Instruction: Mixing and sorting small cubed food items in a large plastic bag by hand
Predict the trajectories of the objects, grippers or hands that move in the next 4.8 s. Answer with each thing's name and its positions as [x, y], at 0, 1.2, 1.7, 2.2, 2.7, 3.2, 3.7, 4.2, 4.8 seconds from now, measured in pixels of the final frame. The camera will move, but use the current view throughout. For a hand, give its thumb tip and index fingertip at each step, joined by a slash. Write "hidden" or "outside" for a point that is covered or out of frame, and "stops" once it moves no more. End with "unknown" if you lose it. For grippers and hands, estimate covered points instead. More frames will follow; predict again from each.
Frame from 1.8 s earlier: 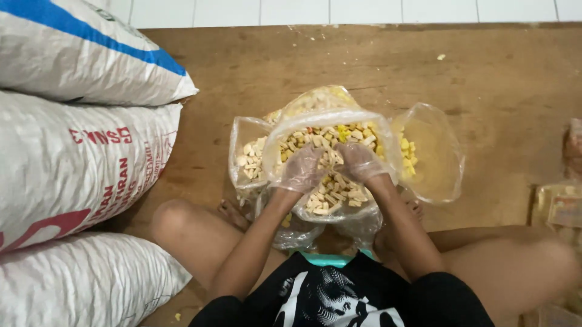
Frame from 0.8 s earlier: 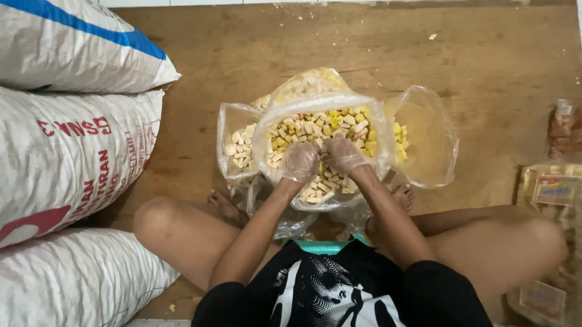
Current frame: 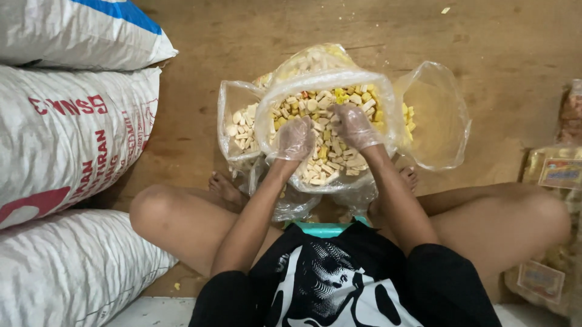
handful of pale food pieces: hidden hidden hidden [315, 128] [320, 118] [299, 113] [233, 115] hidden hidden
left hand: [317, 142]/[314, 139] [310, 136]/[313, 141] [307, 136]/[310, 140] [311, 132]/[313, 136] [311, 122]/[314, 124] [292, 119]/[290, 124] [227, 127]/[227, 129] [232, 148]/[234, 145] [302, 139]/[306, 133]
right hand: [331, 129]/[325, 113] [320, 127]/[318, 114] [316, 134]/[315, 125] [314, 135]/[315, 128] [316, 123]/[315, 119] [296, 120]/[298, 114] [240, 120]/[236, 107] [270, 108]/[264, 103] [334, 131]/[333, 122]

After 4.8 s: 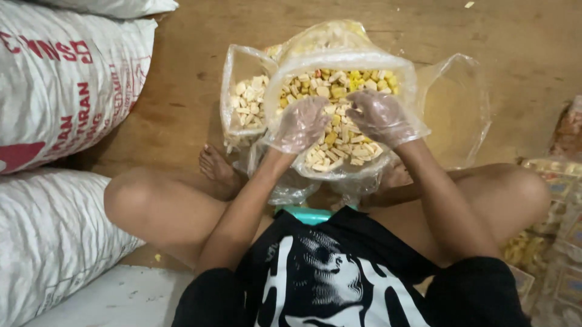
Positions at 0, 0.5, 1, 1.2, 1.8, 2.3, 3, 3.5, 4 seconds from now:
left hand: [314, 115]/[318, 109] [305, 99]/[309, 98] [303, 97]/[301, 97] [307, 98]/[303, 98] [308, 97]/[305, 90] [294, 90]/[300, 97] [308, 100]/[307, 112] [311, 98]/[311, 105] [303, 90]/[303, 93]
right hand: [346, 111]/[345, 101] [307, 113]/[310, 109] [303, 117]/[309, 112] [306, 123]/[309, 116] [305, 123]/[309, 121] [320, 115]/[316, 107] [313, 112]/[316, 102] [315, 107]/[316, 96] [318, 99]/[319, 92]

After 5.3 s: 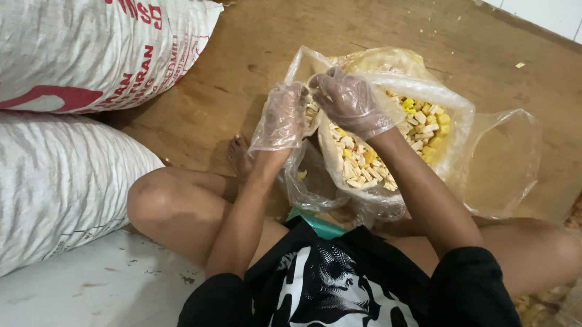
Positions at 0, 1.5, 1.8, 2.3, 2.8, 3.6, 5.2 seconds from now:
left hand: [308, 106]/[303, 102] [359, 101]/[360, 101] [387, 120]/[389, 114] [376, 169]/[380, 154] [402, 164]/[393, 159] [411, 146]/[400, 141] [342, 94]/[350, 88]
right hand: [316, 95]/[316, 89] [382, 110]/[386, 104] [411, 129]/[414, 118] [414, 165]/[413, 163] [405, 163]/[406, 161] [409, 144]/[411, 139] [382, 108]/[379, 107]

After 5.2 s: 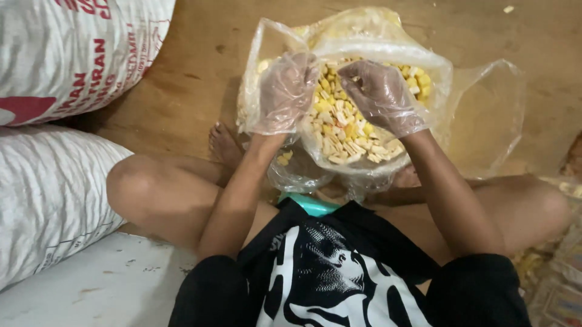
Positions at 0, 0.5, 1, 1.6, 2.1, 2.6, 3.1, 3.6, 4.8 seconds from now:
handful of pale food pieces: hidden hidden hidden [359, 103] [356, 83] [307, 75] [271, 69] hidden hidden
left hand: [300, 67]/[308, 61] [351, 107]/[351, 109] [359, 107]/[359, 108] [357, 97]/[359, 96] [350, 88]/[353, 83] [300, 81]/[303, 72] [277, 75]/[274, 70] [321, 89]/[319, 89] [354, 110]/[352, 112]
right hand: [344, 78]/[341, 77] [351, 124]/[348, 117] [340, 130]/[341, 111] [352, 105]/[352, 94] [353, 85]/[359, 74] [313, 80]/[318, 70] [308, 54]/[303, 44] [367, 101]/[365, 90] [360, 118]/[362, 117]

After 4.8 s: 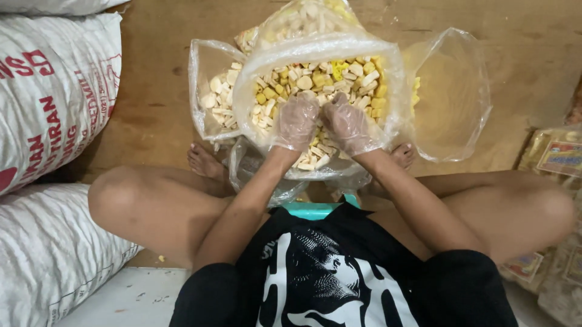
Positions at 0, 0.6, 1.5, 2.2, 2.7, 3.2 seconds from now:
handful of yellow food cubes: hidden hidden [268, 94] [399, 89] [468, 96] hidden
left hand: [313, 112]/[312, 115] [312, 118]/[307, 125] [263, 106]/[255, 82] [378, 100]/[380, 95] [459, 91]/[447, 96] [451, 78]/[473, 57]
right hand: [324, 118]/[327, 115] [321, 118]/[321, 107] [271, 93]/[261, 87] [397, 87]/[396, 82] [479, 96]/[488, 84] [492, 85]/[503, 67]

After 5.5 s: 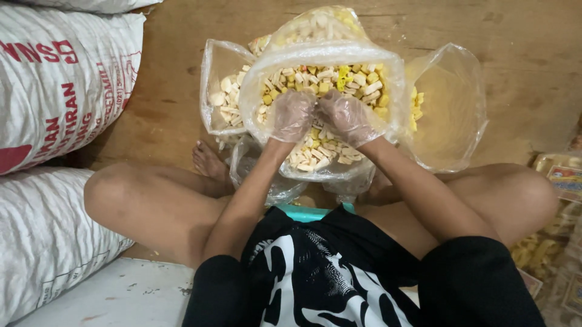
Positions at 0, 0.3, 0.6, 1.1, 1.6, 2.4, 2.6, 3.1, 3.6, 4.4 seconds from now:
left hand: [309, 96]/[313, 100] [309, 95]/[312, 103] [287, 94]/[291, 102] [225, 86]/[231, 91] [225, 89]/[230, 92] [301, 101]/[305, 104] [303, 98]/[306, 100] [301, 91]/[304, 92] [294, 91]/[297, 91] [321, 102]/[319, 92]
right hand: [318, 104]/[319, 97] [321, 101]/[320, 98] [315, 97]/[318, 90] [232, 75]/[235, 66] [250, 77]/[242, 55] [335, 98]/[334, 83] [328, 94]/[325, 77] [290, 74]/[298, 67] [288, 87]/[296, 79] [319, 96]/[319, 83]

